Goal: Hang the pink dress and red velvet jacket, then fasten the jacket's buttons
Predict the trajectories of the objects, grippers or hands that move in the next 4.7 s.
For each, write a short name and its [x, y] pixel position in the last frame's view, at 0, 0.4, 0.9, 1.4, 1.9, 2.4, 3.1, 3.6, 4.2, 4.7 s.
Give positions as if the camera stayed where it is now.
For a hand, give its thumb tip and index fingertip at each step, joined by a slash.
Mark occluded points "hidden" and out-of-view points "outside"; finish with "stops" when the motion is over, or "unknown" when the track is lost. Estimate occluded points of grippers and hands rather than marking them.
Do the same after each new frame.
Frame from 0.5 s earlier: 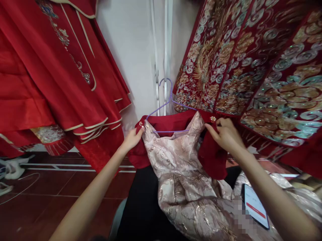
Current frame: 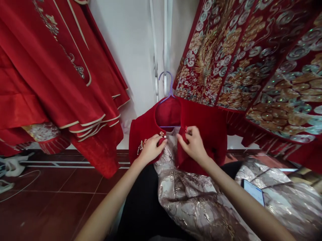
red velvet jacket: [185, 127] [182, 129] [179, 133] stops
left hand: [168, 142]/[166, 145] [165, 137]/[160, 135] [164, 135]/[164, 132] [168, 134]/[166, 132] [167, 134]/[166, 132] [167, 133]/[169, 131] [165, 137]/[164, 131] [166, 144]/[169, 141] [150, 147]/[145, 143] [151, 146]/[149, 141]
right hand: [178, 137]/[182, 142] [179, 135]/[178, 125] [172, 134]/[169, 131] [172, 131]/[169, 129] [172, 132]/[168, 130] [171, 131]/[170, 126] [166, 154]/[170, 138] [175, 151]/[167, 143] [170, 153]/[168, 151] [162, 150]/[163, 146]

